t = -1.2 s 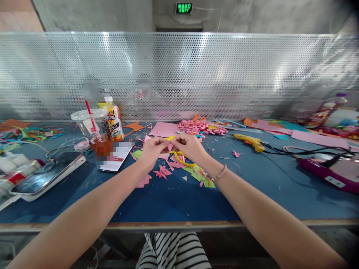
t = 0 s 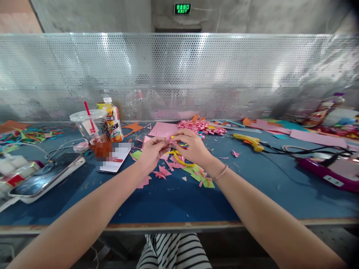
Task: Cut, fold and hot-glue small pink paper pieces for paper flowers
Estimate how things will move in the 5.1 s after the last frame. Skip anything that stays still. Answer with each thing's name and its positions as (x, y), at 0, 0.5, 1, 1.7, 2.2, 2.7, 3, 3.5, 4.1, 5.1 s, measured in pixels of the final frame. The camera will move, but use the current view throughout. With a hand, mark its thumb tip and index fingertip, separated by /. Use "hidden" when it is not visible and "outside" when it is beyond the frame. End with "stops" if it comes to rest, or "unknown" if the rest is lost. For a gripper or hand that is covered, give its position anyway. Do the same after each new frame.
left hand: (170, 141)/(167, 141) (169, 141)/(166, 142) (172, 146)/(171, 143) (172, 146)/(172, 140) (173, 144)/(172, 141) (173, 146)/(171, 142) (173, 147)/(172, 143) (173, 145)/(172, 145) (168, 140)/(166, 140) (174, 146)/(173, 143)
right hand: (175, 142)/(170, 142) (173, 144)/(169, 145) (174, 139)/(176, 143) (177, 141)/(177, 144) (177, 142)/(177, 145) (173, 142)/(176, 144) (171, 144)/(173, 146) (173, 143)/(172, 146) (172, 145)/(168, 142) (173, 141)/(174, 141)

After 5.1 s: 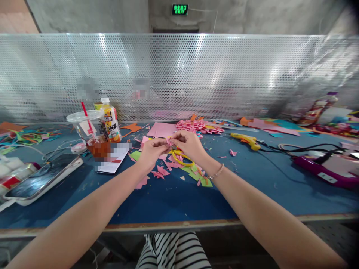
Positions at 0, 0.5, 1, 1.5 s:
left hand: (171, 146)/(171, 143) (170, 146)/(169, 144) (171, 146)/(171, 143) (169, 147)/(160, 141)

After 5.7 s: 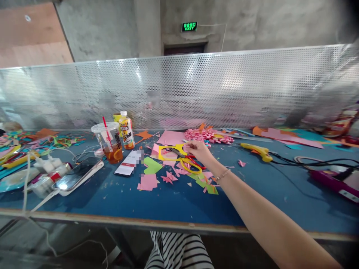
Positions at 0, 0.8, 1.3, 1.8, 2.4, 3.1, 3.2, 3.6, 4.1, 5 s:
small folded pink paper piece: (186, 148) (185, 148) (185, 149) (185, 148) (175, 152) stops
right hand: (185, 148)/(184, 147) (183, 149)/(183, 148) (183, 149)/(183, 148) (185, 147)/(189, 146) (175, 152)/(176, 154) (175, 154)/(175, 155) stops

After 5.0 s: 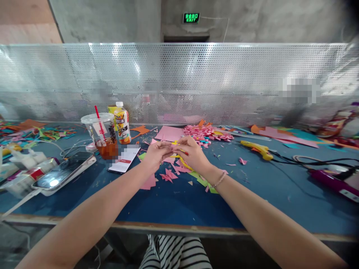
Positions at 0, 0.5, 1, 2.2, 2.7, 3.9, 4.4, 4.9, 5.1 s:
right hand: (176, 150)/(172, 151) (175, 150)/(173, 149) (175, 150)/(173, 151) (175, 149)/(176, 142) (174, 149)/(176, 144) (176, 147)/(175, 148) (177, 149)/(175, 148) (177, 151)/(174, 152) (179, 148)/(176, 152)

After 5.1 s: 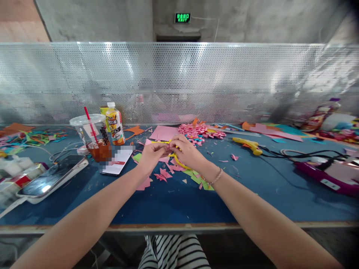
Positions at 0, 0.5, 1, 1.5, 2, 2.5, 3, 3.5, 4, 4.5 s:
right hand: (172, 147)/(169, 151) (171, 149)/(168, 153) (173, 147)/(171, 151) (169, 147)/(171, 140) (168, 145)/(171, 141) (168, 145)/(170, 144) (168, 145)/(171, 145) (169, 145)/(170, 145) (168, 148)/(167, 146) (168, 147)/(167, 146)

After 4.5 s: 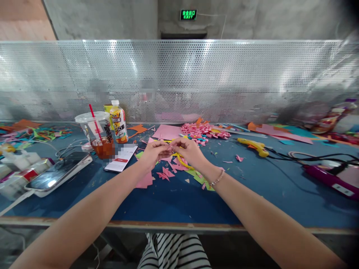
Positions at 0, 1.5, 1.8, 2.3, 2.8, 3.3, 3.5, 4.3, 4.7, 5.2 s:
right hand: (171, 146)/(170, 145) (174, 144)/(174, 146) (175, 145)/(174, 147) (175, 145)/(174, 147) (175, 147)/(175, 147) (176, 147)/(174, 147) (175, 147)/(174, 147) (176, 147)/(171, 149) (177, 150)/(171, 152) (179, 145)/(179, 148)

